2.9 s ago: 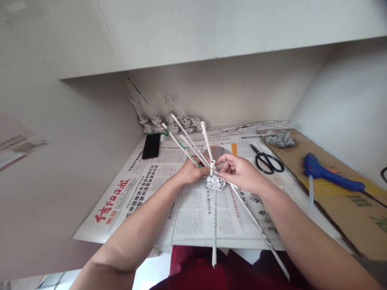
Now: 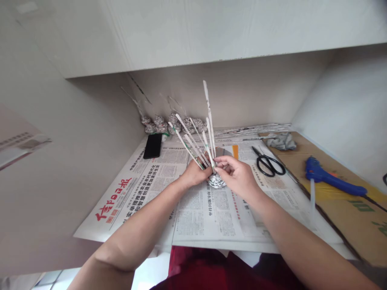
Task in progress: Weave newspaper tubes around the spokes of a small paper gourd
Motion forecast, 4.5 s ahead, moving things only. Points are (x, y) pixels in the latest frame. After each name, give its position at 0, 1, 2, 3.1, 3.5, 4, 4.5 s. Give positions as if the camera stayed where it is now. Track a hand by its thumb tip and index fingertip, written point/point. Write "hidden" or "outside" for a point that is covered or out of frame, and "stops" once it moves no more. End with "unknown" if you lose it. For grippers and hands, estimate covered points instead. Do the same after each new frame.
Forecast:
right hand: (217, 169)/(214, 161) (221, 165)/(226, 165) (216, 172)/(215, 161) (218, 171)/(216, 162) (220, 172)/(217, 161) (221, 172)/(217, 165) (220, 172)/(219, 169)

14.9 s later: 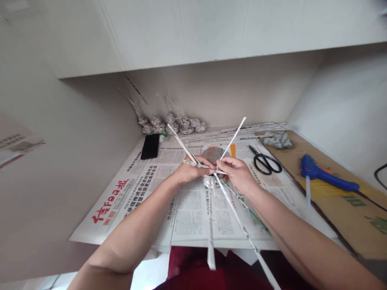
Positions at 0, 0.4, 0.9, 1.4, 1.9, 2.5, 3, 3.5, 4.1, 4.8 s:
left hand: (216, 172)/(214, 169) (218, 174)/(211, 169) (218, 175)/(216, 171) (217, 174)/(215, 171) (216, 174)/(214, 170) (217, 171)/(212, 170) (204, 181)/(213, 168) (212, 175)/(211, 170) (217, 171)/(212, 167) (218, 175)/(212, 170)
right hand: (215, 161)/(216, 166) (215, 161)/(216, 167) (213, 163)/(213, 165) (216, 175)/(219, 171) stops

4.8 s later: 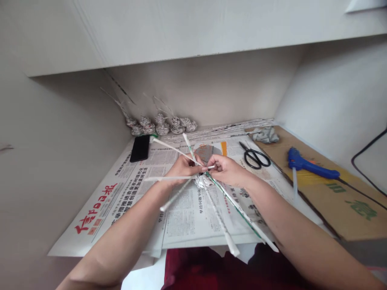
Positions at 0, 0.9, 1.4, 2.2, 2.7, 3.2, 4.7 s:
woven paper gourd with long spokes: (203, 180) (195, 177) (196, 178) (194, 181) (193, 180) (194, 184) (195, 198)
blue hot glue gun: (305, 164) (305, 164) (305, 164) (305, 164) (301, 163) (308, 162) (240, 195)
left hand: (209, 172)/(203, 167) (191, 166)/(187, 163) (189, 169)/(188, 165) (193, 172)/(190, 167) (191, 171)/(190, 165) (190, 174)/(190, 168) (196, 187)/(196, 179)
right hand: (208, 174)/(209, 169) (210, 159)/(215, 165) (209, 162)/(214, 165) (228, 140)/(231, 145) (312, 170)/(305, 158) (300, 167)/(301, 165) (244, 208)/(238, 206)

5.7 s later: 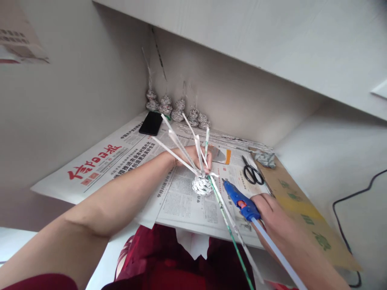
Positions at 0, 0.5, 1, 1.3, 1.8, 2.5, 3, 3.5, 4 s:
woven paper gourd with long spokes: (202, 184) (201, 176) (195, 164) (191, 167) (190, 163) (190, 160) (189, 160) (189, 156) (191, 159)
blue hot glue gun: (244, 205) (291, 193) (289, 185) stops
long rolled newspaper tube: hidden hidden hidden hidden hidden hidden hidden (258, 131) (282, 166)
left hand: (210, 174)/(208, 169) (206, 166)/(203, 160) (197, 154)/(194, 151) (192, 157)/(192, 153) (192, 154)/(191, 150) (190, 151)/(189, 148) (190, 151)/(188, 148) (189, 147)/(187, 144) (191, 147)/(188, 144)
right hand: (253, 211)/(251, 210) (290, 194)/(287, 189) unknown

